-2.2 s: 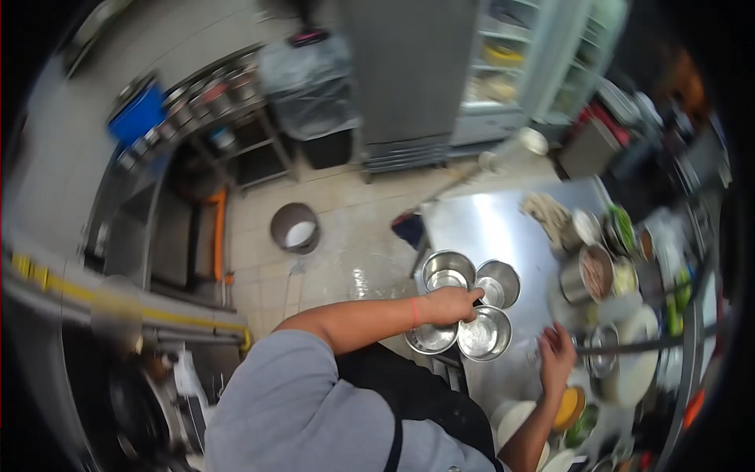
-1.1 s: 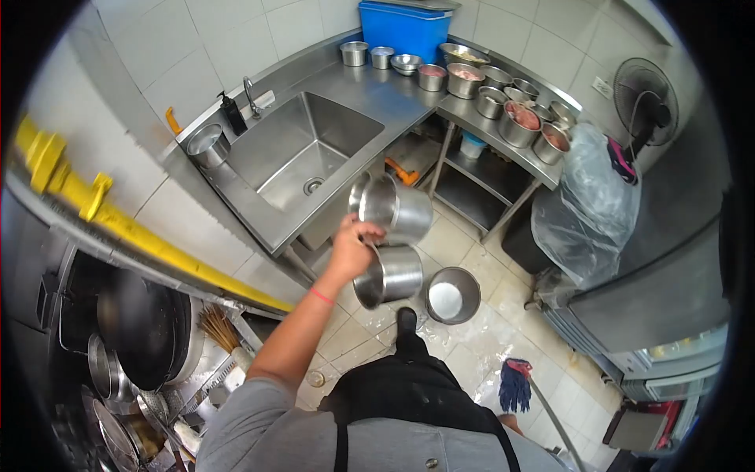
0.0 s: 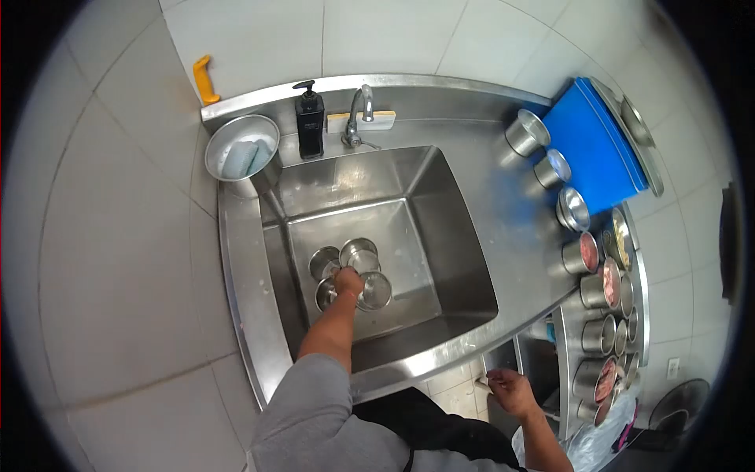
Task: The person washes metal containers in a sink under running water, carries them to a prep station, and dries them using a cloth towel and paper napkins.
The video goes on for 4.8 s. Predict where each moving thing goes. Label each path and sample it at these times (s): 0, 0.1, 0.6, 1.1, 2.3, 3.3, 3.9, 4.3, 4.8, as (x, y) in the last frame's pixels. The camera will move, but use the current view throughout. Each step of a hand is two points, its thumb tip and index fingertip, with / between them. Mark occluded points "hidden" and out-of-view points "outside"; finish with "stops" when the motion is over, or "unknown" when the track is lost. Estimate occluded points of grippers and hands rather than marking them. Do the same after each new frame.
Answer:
steel container: (326, 263) (326, 260) (335, 250) (335, 250) (347, 240) (345, 233) (331, 234) (352, 257) (351, 242)
steel container: (328, 295) (332, 292) (353, 291) stops
green scouring sponge: (239, 159) (239, 159) (243, 151) (325, 178) (367, 223) (370, 258) (350, 228) (360, 229) (384, 252)
left hand: (357, 280)/(355, 276) (360, 279)/(356, 276) (237, 157)/(228, 151) (302, 185)/(311, 169) (327, 231)/(348, 230) (302, 227)/(321, 224) (322, 234)/(339, 225) (327, 256)/(343, 250) (347, 234)/(353, 235)
right hand: (491, 385)/(490, 377) (489, 374)/(488, 367) (390, 191)/(384, 185) (348, 179)/(337, 148) (368, 266)/(352, 256) (363, 225)/(359, 222) (338, 230)/(337, 218) (352, 236)/(357, 231) (360, 240)/(347, 238)

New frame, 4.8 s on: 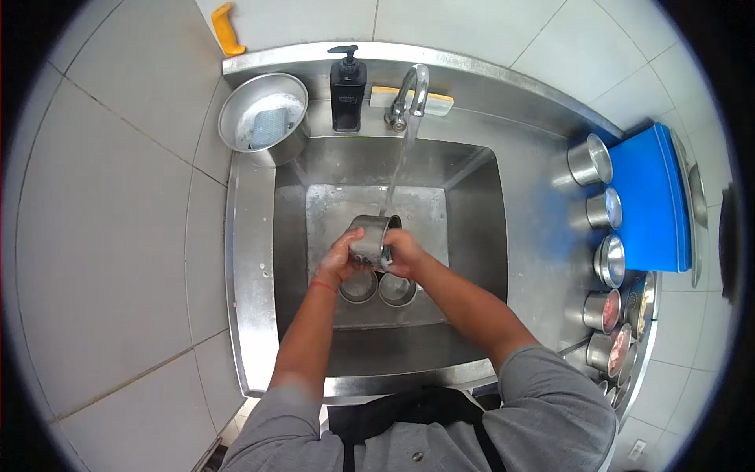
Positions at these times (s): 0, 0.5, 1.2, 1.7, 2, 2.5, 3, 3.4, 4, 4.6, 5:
steel container: (370, 240) (437, 256) (433, 265) stops
steel container: (384, 254) (384, 254) (384, 254) (384, 254) hidden hidden hidden (385, 255) (395, 267) (387, 236) (373, 224)
steel container: (357, 286) (334, 271) (376, 244) (380, 232) (375, 237) (371, 256) (396, 273) (320, 282) stops
green scouring sponge: (406, 248) (421, 266) (385, 211) (386, 215) (386, 218) (387, 222) (392, 216) (395, 224) (398, 214) (396, 211) (395, 209)
left hand: (368, 230)/(375, 227) (344, 292)/(346, 278) (353, 211)/(370, 220) (366, 214)/(377, 207) (356, 215)/(371, 215) (346, 224)/(370, 225) (363, 241)/(371, 238) (369, 259)/(368, 259) (384, 232)/(380, 240) (374, 218)/(389, 218) (353, 212)/(364, 203)
right hand: (380, 241)/(367, 235) (426, 264)/(443, 254) (374, 224)/(376, 213) (372, 228)/(365, 219) (380, 265)/(372, 249) (382, 226)/(383, 216) (385, 214)/(389, 198) (394, 226)/(393, 212) (385, 227)/(387, 212) (382, 230)/(375, 221) (370, 257)/(366, 243)

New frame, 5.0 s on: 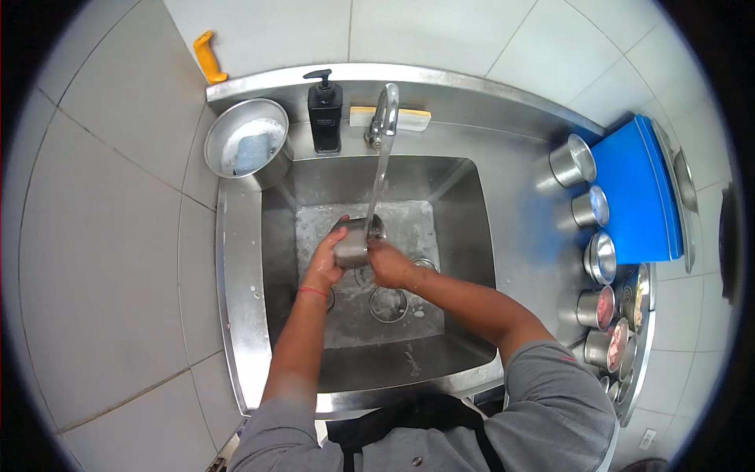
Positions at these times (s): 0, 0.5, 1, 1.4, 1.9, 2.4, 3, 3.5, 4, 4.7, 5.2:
steel container: (422, 270) (422, 270) (422, 270) (422, 270) (422, 270) (422, 270) (422, 270) (422, 270) (422, 270) (422, 270) (364, 253)
steel container: (357, 242) (365, 269) (321, 265) stops
steel container: (328, 299) (328, 299) (328, 299) (328, 299) (328, 299) (328, 299) (328, 299) (328, 299) (328, 299) (328, 299) (309, 288)
steel container: (388, 303) (388, 303) (388, 303) (358, 311) (385, 275) (371, 250) (367, 252) (368, 256) (363, 278) (356, 243) (353, 296)
green scouring sponge: (377, 226) (375, 224) (410, 253) (411, 261) (370, 232) (366, 253) (373, 246) (362, 251) (350, 258) (254, 134) (254, 134)
left hand: (338, 231)/(348, 222) (338, 236)/(349, 240) (380, 311)/(383, 302) (359, 325)/(357, 320) (370, 259)/(370, 262) (340, 237)/(370, 240) (343, 234)/(359, 241) (336, 239)/(354, 243) (335, 247)/(346, 251) (364, 258)/(364, 256) (328, 290)/(332, 279)
right hand: (357, 274)/(352, 261) (364, 228)/(361, 224) (406, 255)/(406, 240) (407, 264)/(407, 251) (376, 236)/(370, 236) (370, 263)/(361, 244) (370, 280)/(362, 269) (362, 281)/(355, 270) (350, 264)/(349, 252) (403, 239)/(408, 245) (361, 283)/(361, 278)

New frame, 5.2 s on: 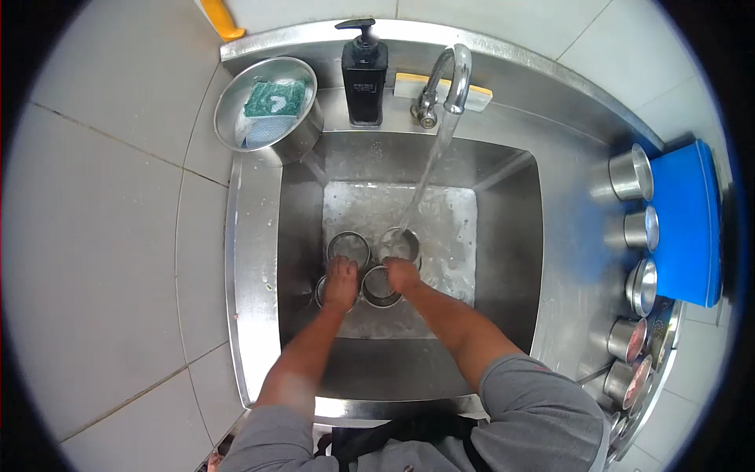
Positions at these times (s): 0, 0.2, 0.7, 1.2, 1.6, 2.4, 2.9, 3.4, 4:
steel container: (399, 245) (383, 239) (395, 223) (372, 228) (352, 251) (427, 244) (461, 282) (430, 268) (456, 295)
steel container: (348, 250) (342, 252) (359, 222) (417, 251) (412, 232) (374, 205) (413, 214) (418, 200) (405, 232)
steel container: (329, 291) (329, 290) (362, 292) (407, 294) (402, 309) (359, 255) (382, 273) (379, 283) (376, 295)
steel container: (380, 287) (379, 286) (394, 271) (362, 278) (330, 285) (398, 272) (410, 299) (408, 307) (406, 316)
left hand: (352, 279)/(359, 267) (357, 288)/(375, 272) (392, 249)/(388, 244) (379, 236)/(388, 227) (351, 261)/(362, 248) (399, 240)/(392, 230) (416, 277)/(420, 272) (400, 241)/(403, 225) (406, 289)/(414, 280)
right hand: (390, 274)/(391, 268) (387, 261)/(383, 254) (417, 215)/(414, 209) (416, 215)/(408, 213) (436, 195)/(431, 188) (458, 211)/(451, 202) (492, 296)/(489, 289) (482, 322)/(479, 317) (479, 303)/(477, 297)

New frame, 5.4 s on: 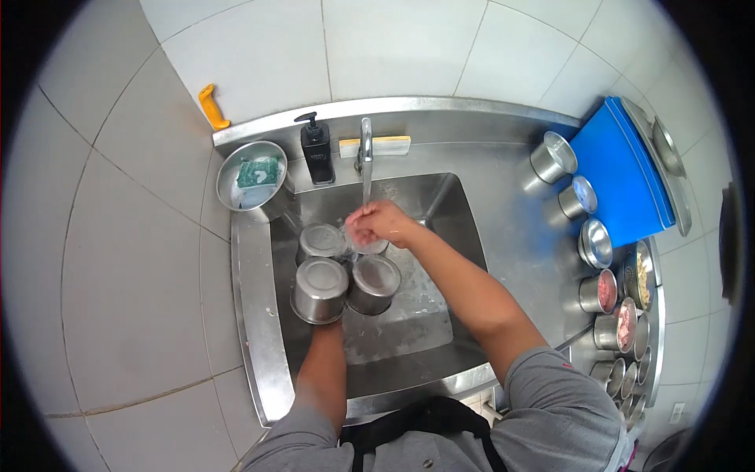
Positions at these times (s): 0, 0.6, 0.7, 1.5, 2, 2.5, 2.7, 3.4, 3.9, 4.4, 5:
steel container: (321, 244) (362, 252) (377, 259) (343, 246) (328, 318) (299, 409) outside outside outside hidden hidden
steel container: (367, 240) (327, 269) (338, 265) (377, 298) (380, 332) (321, 449) outside outside outside hidden hidden
steel container: (373, 283) (340, 306) (339, 307) hidden hidden hidden outside outside outside outside hidden
steel container: (320, 289) (386, 291) (390, 304) (363, 272) (364, 331) (366, 430) outside outside outside outside hidden
left hand: (320, 269)/(327, 259) (366, 285)/(364, 272) (371, 292)/(370, 280) (353, 273)/(355, 266) (334, 336)/(334, 323) (339, 433)/(337, 413) outside outside outside unknown
right hand: (356, 229)/(351, 227) (404, 219)/(402, 212) (412, 228)/(409, 221) (363, 223)/(357, 215) (361, 236)/(363, 213) (388, 406)/(358, 357) (357, 421)/(344, 396) outside outside outside outside

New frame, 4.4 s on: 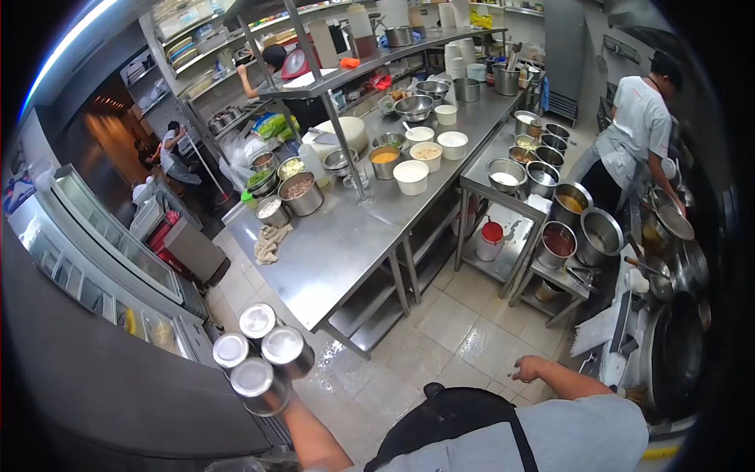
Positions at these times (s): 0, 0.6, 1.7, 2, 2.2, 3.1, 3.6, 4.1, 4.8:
steel container: (232, 353) (212, 320) hidden hidden hidden hidden hidden hidden hidden
steel container: (258, 322) (236, 292) hidden hidden hidden hidden hidden hidden hidden
steel container: (287, 350) (262, 316) hidden hidden hidden hidden hidden hidden hidden
steel container: (258, 386) (237, 350) hidden hidden hidden hidden hidden hidden hidden
gray cloth towel: hidden hidden hidden hidden hidden (185, 122) (185, 122) (182, 119) (170, 135)
left hand: (260, 355)/(265, 345) (233, 326)/(238, 318) (227, 226)/(227, 218) (209, 315)/(209, 316) (211, 360)/(218, 365) (184, 242)/(186, 247) (190, 197)/(192, 199) (198, 122)/(193, 122) (180, 148)/(184, 146)
right hand: (512, 381)/(517, 369) (475, 349)/(479, 338) (296, 345)/(309, 349) (231, 261)/(236, 263) (207, 242)/(214, 242) (214, 211)/(221, 211) (209, 189)/(216, 187) (209, 189)/(217, 191) (206, 190)/(211, 191)

